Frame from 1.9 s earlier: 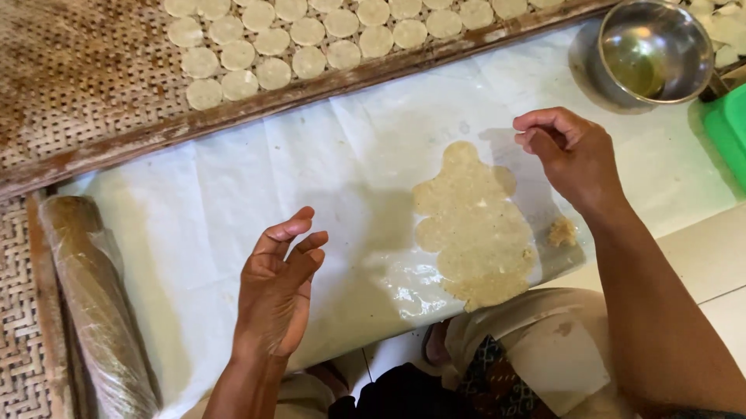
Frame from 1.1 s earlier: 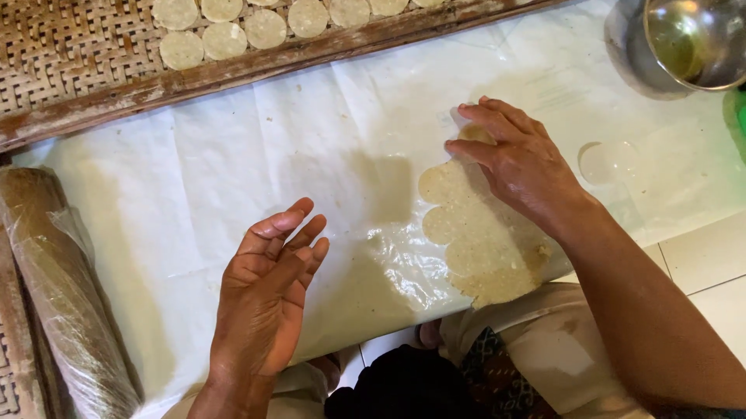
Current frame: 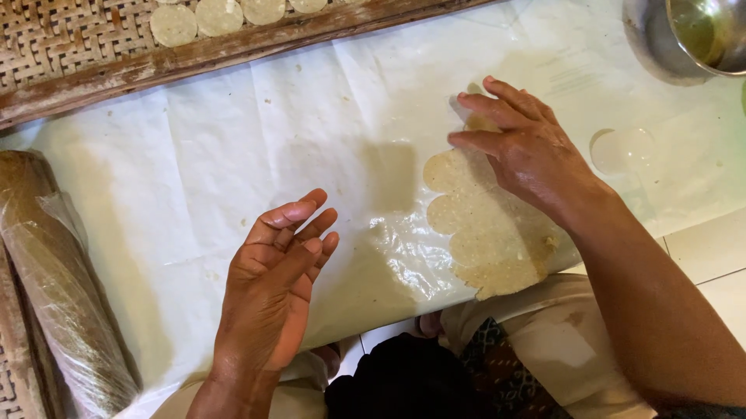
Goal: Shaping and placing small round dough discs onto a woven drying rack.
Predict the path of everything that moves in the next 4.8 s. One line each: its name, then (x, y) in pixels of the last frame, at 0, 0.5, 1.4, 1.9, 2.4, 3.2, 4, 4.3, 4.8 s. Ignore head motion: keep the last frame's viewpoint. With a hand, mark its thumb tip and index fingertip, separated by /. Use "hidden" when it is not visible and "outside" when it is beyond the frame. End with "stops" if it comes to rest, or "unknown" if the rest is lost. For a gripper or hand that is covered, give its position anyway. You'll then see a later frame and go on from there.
small dough scrap: hidden (471, 156) (606, 127) (591, 205) hidden hidden hidden hidden hidden
right hand: (484, 150)/(452, 140) (485, 155)/(477, 157) (641, 123)/(631, 127) (608, 204)/(602, 203) (605, 194)/(597, 188) (503, 143)/(505, 135) (490, 145)/(502, 133) (525, 125)/(517, 114) (517, 140)/(513, 140)

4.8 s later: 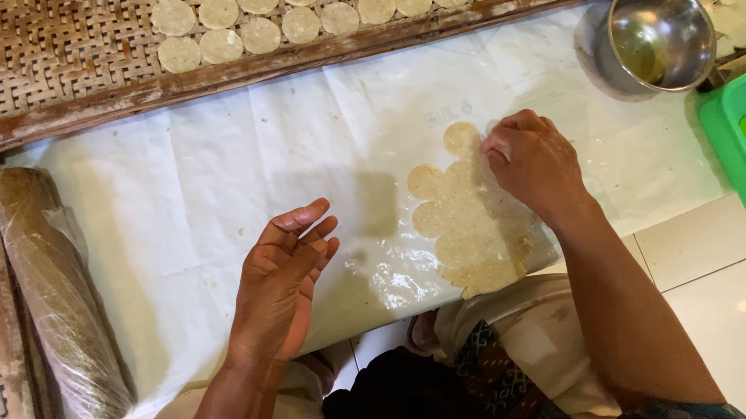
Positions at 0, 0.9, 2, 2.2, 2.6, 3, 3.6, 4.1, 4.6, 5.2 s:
left hand: (320, 244)/(317, 213) (321, 244)/(317, 215) (328, 242)/(322, 213) (327, 242)/(322, 213) (334, 248)/(322, 211) stops
right hand: (492, 152)/(488, 152) (488, 158)/(489, 151) (563, 217)/(567, 208) (574, 215)/(573, 207) (596, 196)/(584, 187) (518, 169)/(524, 156) (473, 204)/(453, 193) (468, 210)/(442, 200) (471, 201)/(455, 196) (464, 207)/(449, 201)

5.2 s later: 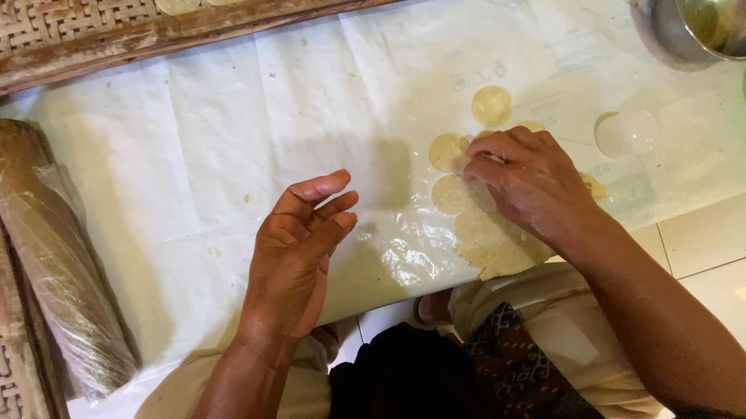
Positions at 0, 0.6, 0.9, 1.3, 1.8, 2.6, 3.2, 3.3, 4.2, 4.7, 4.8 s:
small dough scrap: hidden hidden hidden (467, 173) (474, 177) (538, 142) (576, 182) (575, 182) hidden hidden hidden
right hand: (486, 182)/(470, 175) (485, 188)/(460, 175) (488, 182)/(466, 171) (492, 185)/(473, 178) (476, 185)/(480, 170) (557, 145)/(544, 143) (594, 187)/(594, 176) (588, 190)/(589, 179) (548, 178)/(523, 162) (533, 169)/(530, 158) (527, 178)/(519, 166)

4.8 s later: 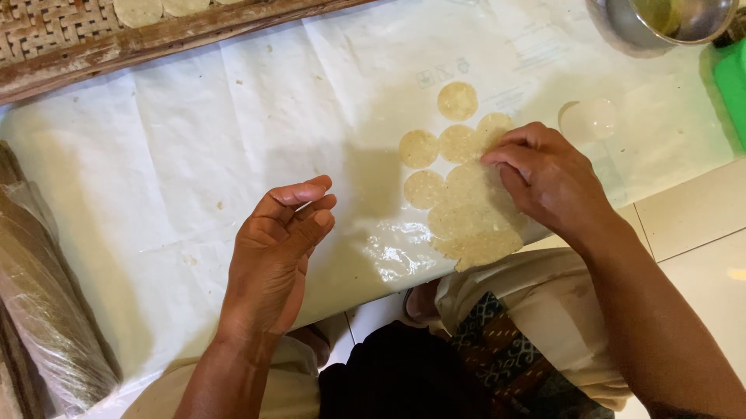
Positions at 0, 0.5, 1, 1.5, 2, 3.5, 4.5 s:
round dough disc: (418, 149) (418, 149) (418, 149) (418, 149) (418, 149) (418, 149) (384, 142)
small dough scrap: hidden hidden hidden hidden (472, 155) (534, 170) hidden
left hand: (322, 216)/(316, 194) (326, 223)/(320, 189) (335, 217)/(335, 186) (426, 197)/(454, 164) (455, 155)/(455, 152) (324, 178)/(347, 151) (361, 168)/(359, 122)
right hand: (498, 172)/(489, 160) (480, 172)/(483, 160) (486, 171)/(485, 158) (472, 155)/(482, 153) (481, 151)/(485, 145) (545, 167)/(537, 161) (398, 171)/(399, 154)

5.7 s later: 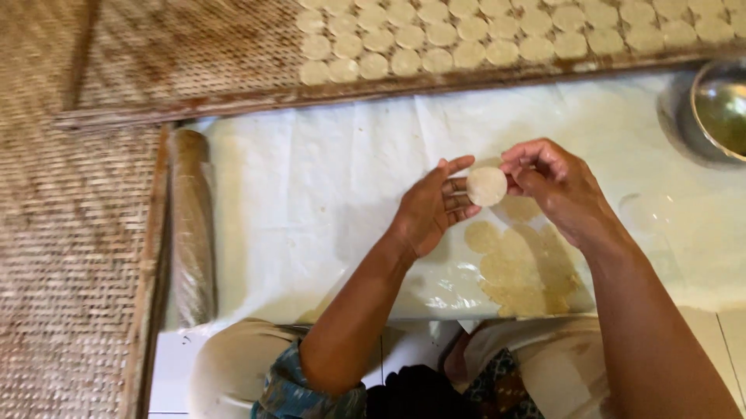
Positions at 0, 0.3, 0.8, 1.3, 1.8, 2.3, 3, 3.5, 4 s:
round dough disc: (486, 186) (465, 203) (384, 176) (249, 106) (278, 104) (277, 104) (274, 102) (248, 101) (248, 101)
left hand: (441, 159)/(473, 160) (426, 177)/(455, 173) (316, 199)/(337, 184) (199, 198)/(213, 176) (184, 202)/(198, 179) (178, 200)/(195, 179) (180, 198)/(195, 183) (202, 195)/(204, 180) (245, 195)/(259, 195)
right hand: (516, 170)/(507, 162) (495, 181)/(481, 172) (402, 159)/(398, 145) (262, 92)/(257, 84) (298, 94)/(293, 90) (298, 95)/(295, 91) (301, 95)/(299, 94) (286, 73)/(285, 73) (490, 153)/(501, 154)

